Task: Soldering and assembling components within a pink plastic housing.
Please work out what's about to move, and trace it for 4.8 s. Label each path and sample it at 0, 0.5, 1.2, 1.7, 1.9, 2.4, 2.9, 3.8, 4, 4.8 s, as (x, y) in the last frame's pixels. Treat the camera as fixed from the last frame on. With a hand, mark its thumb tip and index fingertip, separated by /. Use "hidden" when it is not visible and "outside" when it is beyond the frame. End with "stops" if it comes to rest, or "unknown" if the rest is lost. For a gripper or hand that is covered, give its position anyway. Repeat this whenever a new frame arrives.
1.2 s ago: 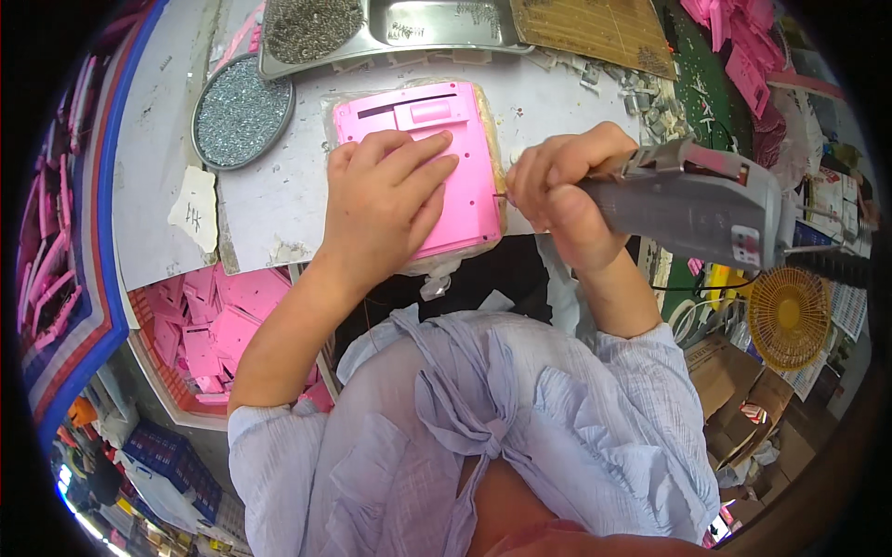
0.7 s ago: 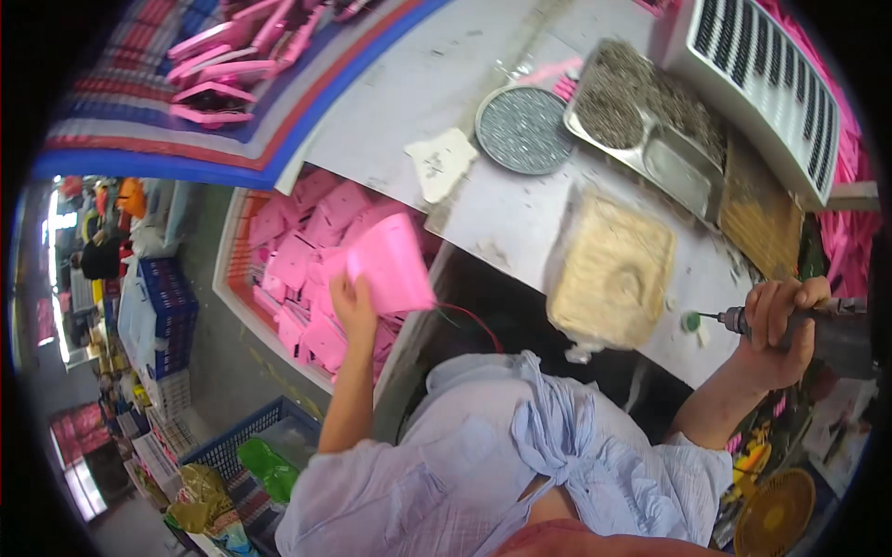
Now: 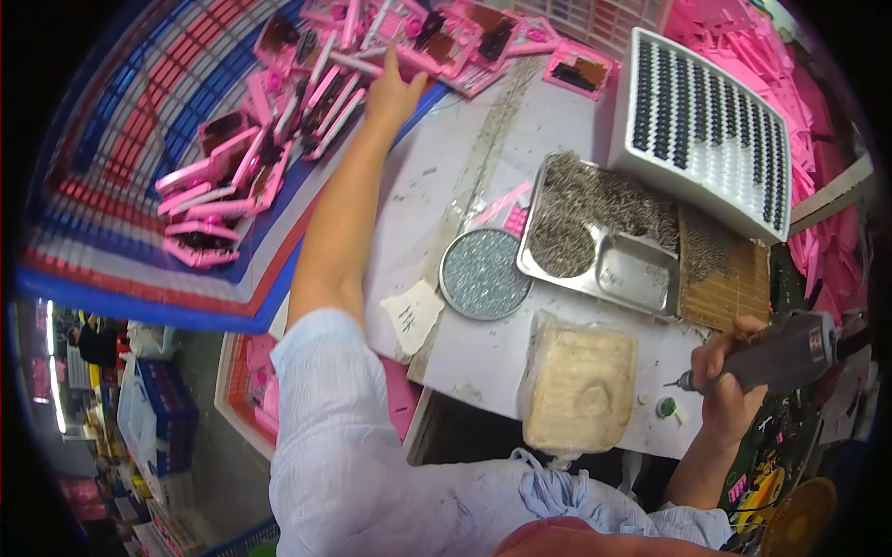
gray electric screwdriver: (769, 358) (798, 311) hidden hidden hidden hidden hidden (736, 203) stops
open pink housing with circuit board: (379, 64) (405, 69) (588, 378) (573, 379) (573, 382) (572, 373) (576, 382) (572, 377) (585, 378) (586, 371)
small round black component: hidden hidden hidden hidden hidden hidden hidden hidden (771, 194) (605, 414)
left hand: (431, 81)/(398, 53) (374, 57)/(373, 65) (534, 425)/(527, 420) (543, 439)/(532, 431) (539, 444)/(530, 432) (586, 449)/(607, 435) (522, 440)/(526, 438) (522, 434)/(526, 424) (529, 428)/(534, 418) (534, 423)/(536, 413)
right hand: (726, 382)/(742, 310) (738, 352)/(783, 305) (635, 383)/(616, 372) (605, 390)/(605, 373) (601, 392)/(596, 371) (610, 390)/(596, 370) (567, 446)/(557, 422) (740, 279)/(744, 269) (764, 190)/(768, 182) (609, 417)/(613, 410)

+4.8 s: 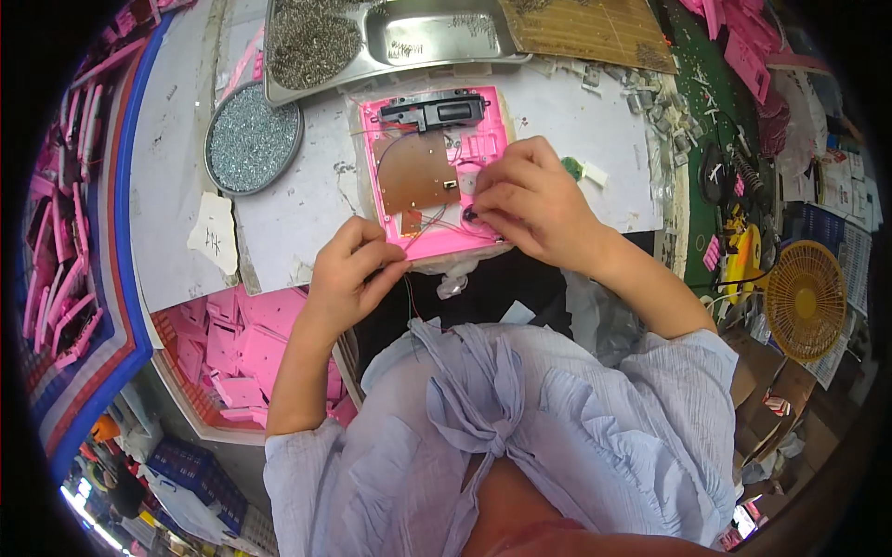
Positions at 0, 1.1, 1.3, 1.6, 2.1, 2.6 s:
open pink housing with circuit board: (435, 174) (438, 195) stops
small round black component: (472, 214) (478, 238) stops
small white plastic part with stem: hidden hidden (587, 99) (612, 137) (571, 141) (485, 71)
left hand: (403, 267)/(395, 255) (401, 273)/(398, 248) (395, 79)/(391, 70) (455, 32)/(457, 26) (438, 30)/(443, 12) (455, 45)/(460, 6)
right hand: (488, 216)/(484, 205) (582, 82)/(585, 74) (599, 101)/(602, 91) (619, 143)/(620, 135) (580, 146)/(583, 142) (473, 34)/(468, 55)

